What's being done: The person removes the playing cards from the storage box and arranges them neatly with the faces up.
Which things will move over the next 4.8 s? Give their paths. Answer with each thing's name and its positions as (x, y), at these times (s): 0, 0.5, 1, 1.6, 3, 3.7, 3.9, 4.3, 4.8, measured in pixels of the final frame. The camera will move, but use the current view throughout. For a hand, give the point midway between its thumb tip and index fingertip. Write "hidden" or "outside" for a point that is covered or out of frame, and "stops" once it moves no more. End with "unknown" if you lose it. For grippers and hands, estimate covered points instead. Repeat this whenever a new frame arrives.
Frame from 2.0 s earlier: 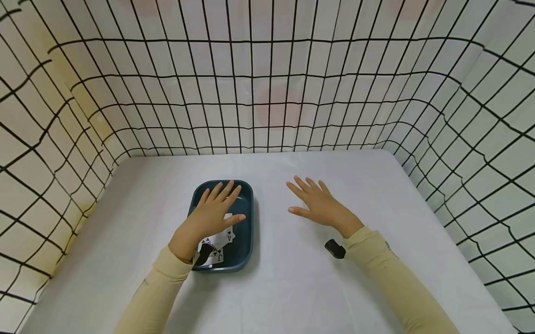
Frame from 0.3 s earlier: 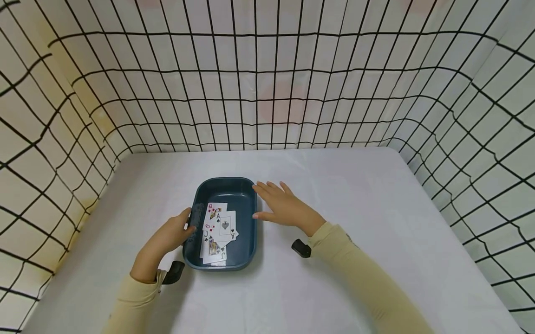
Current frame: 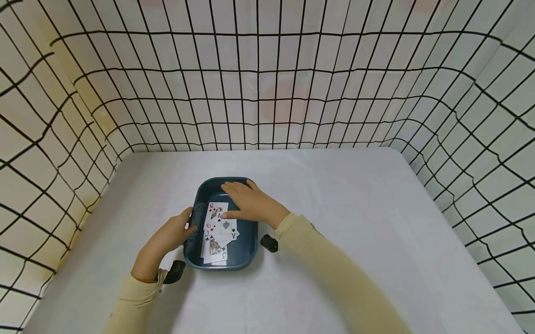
ace of spades card: (227, 225) (227, 230) (225, 229) (241, 198) (273, 207) stops
right hand: (227, 201) (219, 223) (222, 227) (239, 200) (271, 207) (248, 188) (235, 195) (216, 217) (224, 228)

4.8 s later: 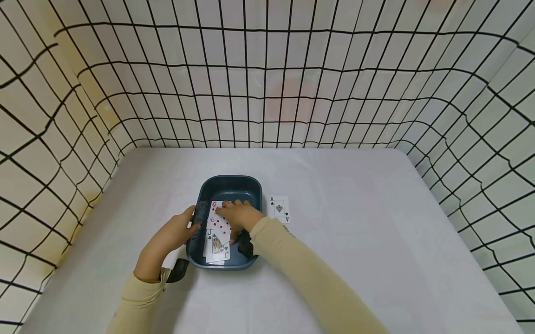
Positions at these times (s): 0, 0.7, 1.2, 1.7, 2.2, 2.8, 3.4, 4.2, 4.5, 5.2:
six of diamonds card: (222, 226) (220, 224) (226, 207) (262, 193) (296, 199) (300, 207) stops
right hand: (227, 226) (225, 225) (232, 208) (266, 194) (299, 200) (303, 206) (287, 191) (230, 195) (223, 207) (224, 217)

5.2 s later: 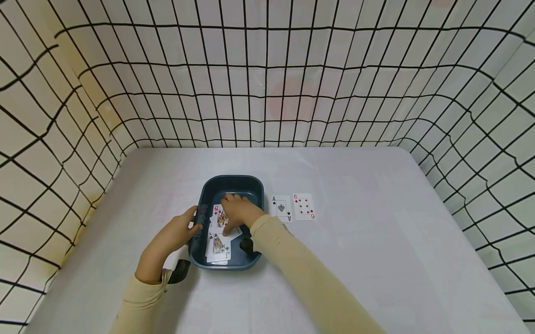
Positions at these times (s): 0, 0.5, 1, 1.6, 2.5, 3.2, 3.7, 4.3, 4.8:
queen of diamonds card: (222, 218) (224, 207) (263, 188) (324, 199) (328, 204) stops
joker card: (231, 232) (231, 232) (231, 232) (231, 232) (231, 232) (231, 232) (231, 232) (224, 225) (220, 223)
right hand: (226, 217) (230, 207) (268, 189) (327, 198) (327, 200) (266, 185) (226, 201) (225, 221) (223, 221)

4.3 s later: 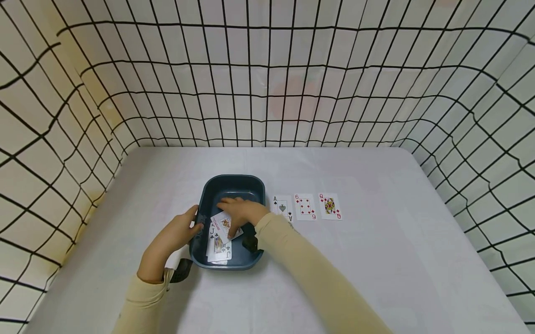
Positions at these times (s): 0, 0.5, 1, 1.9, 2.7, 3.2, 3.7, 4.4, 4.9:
joker card: (226, 225) (222, 223) (221, 224) (220, 228) (244, 204) (283, 211) (284, 239) stops
right hand: (226, 220) (224, 221) (224, 224) (221, 227) (244, 204) (284, 211) (284, 239) (281, 230) (249, 212)

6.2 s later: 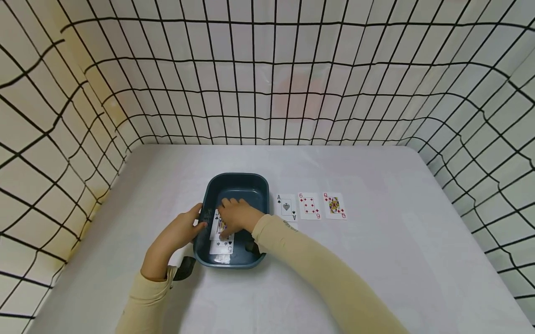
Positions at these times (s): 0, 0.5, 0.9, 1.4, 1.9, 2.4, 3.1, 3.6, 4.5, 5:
jack of spades card: (222, 225) (222, 227) (224, 218) (267, 204) (305, 231) (313, 239) stops
five of spades card: (222, 245) (222, 245) (222, 245) (222, 245) (222, 245) (222, 245) (222, 245) (222, 245) (218, 239) (219, 234)
right hand: (225, 224) (225, 227) (230, 217) (269, 204) (306, 229) (316, 238) (277, 218) (235, 212) (223, 237) (222, 233)

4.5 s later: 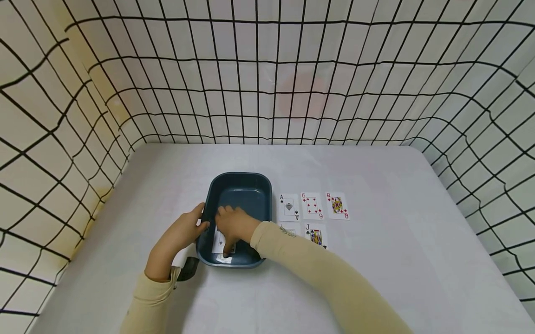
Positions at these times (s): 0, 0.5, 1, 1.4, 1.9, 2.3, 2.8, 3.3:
five of spades card: (222, 239) (222, 234) (225, 225) (238, 213) (281, 204) (323, 216) (346, 241) (344, 242)
right hand: (226, 237) (225, 233) (227, 225) (238, 211) (282, 203) (322, 215) (347, 238) (346, 241)

